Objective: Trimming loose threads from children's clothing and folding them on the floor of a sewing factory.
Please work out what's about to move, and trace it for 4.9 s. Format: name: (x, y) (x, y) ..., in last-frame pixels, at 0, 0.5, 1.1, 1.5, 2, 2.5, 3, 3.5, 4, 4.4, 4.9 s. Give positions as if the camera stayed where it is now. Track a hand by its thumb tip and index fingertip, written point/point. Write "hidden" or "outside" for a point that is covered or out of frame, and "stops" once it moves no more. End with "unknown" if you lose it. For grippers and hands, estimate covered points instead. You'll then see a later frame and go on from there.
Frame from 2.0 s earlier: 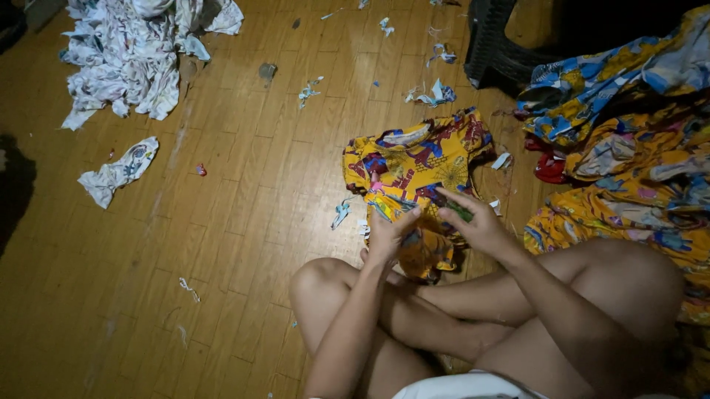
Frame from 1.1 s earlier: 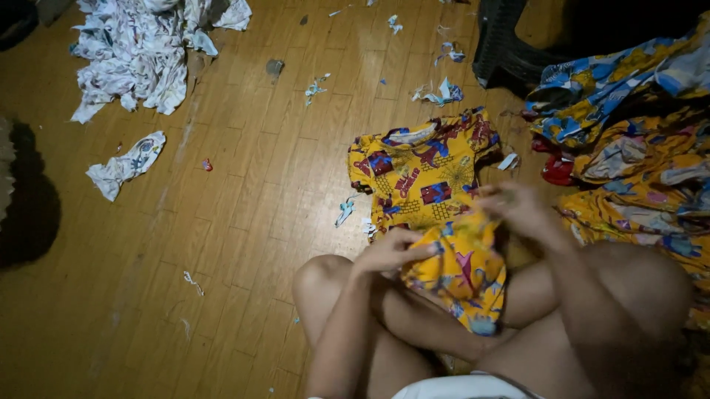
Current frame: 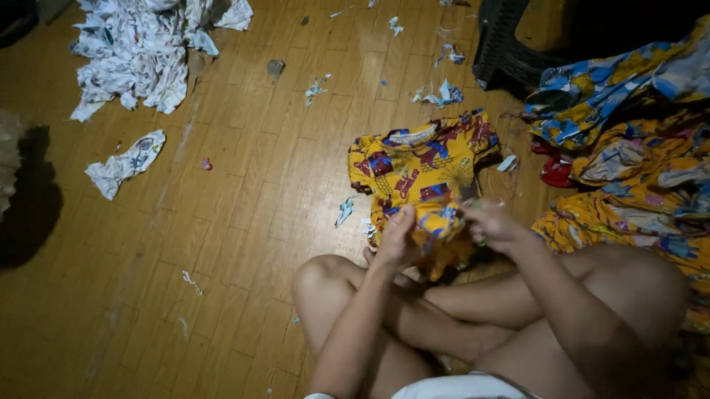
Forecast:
green thread snips: (470, 206) (468, 208) (460, 212) (482, 201) (410, 234) (360, 285) (513, 99) (540, 154) (559, 192) (625, 193) (500, 217)
yellow dinosaur-print shirt: (439, 235) (417, 221) (415, 222) (421, 228) (332, 290) (313, 302) (406, 175) (433, 171) (430, 186) (424, 170) (424, 170)
yellow dinosaur-print shirt: hidden hidden hidden hidden hidden hidden hidden hidden (561, 230) (527, 227) (462, 259)
left hand: (411, 200)/(427, 211) (427, 210)/(405, 200) (434, 217)/(408, 202) (428, 249)/(411, 231) (301, 288)/(290, 265) (274, 321)/(270, 326) (291, 142)/(292, 128) (370, 233)/(371, 218) (394, 248)/(402, 231) (470, 248)/(478, 235) (449, 245)/(448, 241)
right hand: (460, 207)/(468, 207) (451, 212)/(452, 188) (443, 217)/(444, 204) (457, 205)/(461, 203) (394, 246)/(395, 240) (355, 305)/(347, 288) (496, 97)/(481, 81) (506, 211)/(500, 186) (550, 202)/(570, 209) (584, 189)/(574, 212) (477, 239)/(464, 200)

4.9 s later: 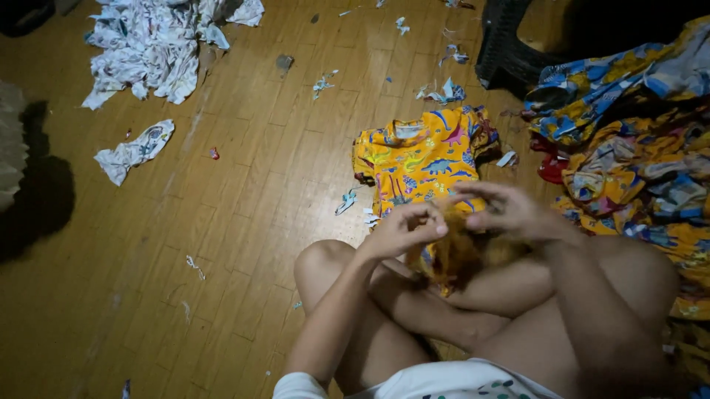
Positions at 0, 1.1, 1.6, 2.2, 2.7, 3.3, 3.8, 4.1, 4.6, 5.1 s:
green thread snips: (493, 206) (471, 207) (465, 212) (449, 204) (450, 198) (446, 200) (447, 207) (531, 175) (484, 189) (462, 198)
yellow dinosaur-print shirt: (455, 248) (436, 226) (429, 222) (416, 230) (411, 219) (413, 221) (414, 224) (438, 220) (437, 225) (423, 223)
left hand: (441, 232)/(440, 228) (428, 221)/(415, 229) (429, 222)/(420, 204) (398, 188)/(405, 181) (399, 188)/(401, 177) (402, 187)/(406, 179) (419, 203)/(427, 195) (343, 235)/(361, 233) (409, 238)/(395, 238) (400, 192)/(387, 190)
right hand: (469, 227)/(458, 189) (457, 183)/(460, 195) (454, 189)/(458, 186) (444, 212)/(440, 193) (429, 205)/(437, 187) (434, 201)/(440, 192) (422, 211)/(432, 201) (511, 180)/(530, 164) (461, 197)/(464, 194) (443, 206)/(444, 198)

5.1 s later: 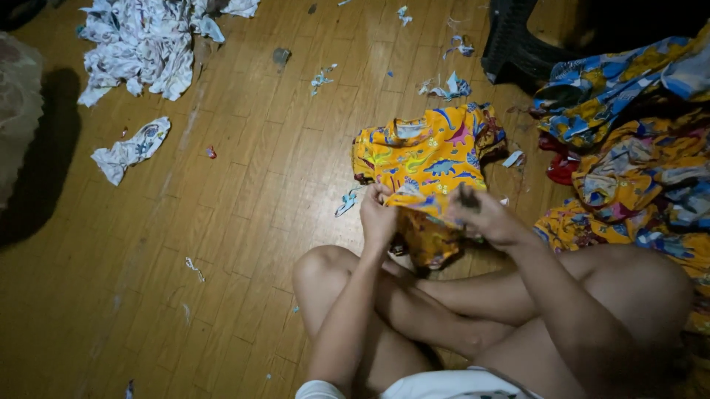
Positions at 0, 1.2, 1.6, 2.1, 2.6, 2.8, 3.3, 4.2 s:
green thread snips: (469, 202) (460, 204) (460, 200) (468, 194) (500, 171) (421, 195) (386, 288) (386, 236)
yellow dinosaur-print shirt: (428, 226) (419, 227) (422, 229) (422, 231) (361, 260) (337, 261) (334, 291) (326, 290)
left hand: (405, 194)/(391, 192) (407, 195)/(415, 189) (415, 202)/(420, 198) (415, 199)/(422, 199) (293, 274)/(291, 227) (287, 241)/(261, 229) (351, 324)/(348, 327) (298, 332)/(261, 299)
right hand: (450, 211)/(450, 202) (442, 211)/(445, 195) (444, 208)/(451, 192) (451, 202)/(461, 183) (485, 149)/(498, 146) (405, 200)/(416, 199) (378, 315)/(372, 289) (372, 257)/(375, 248)

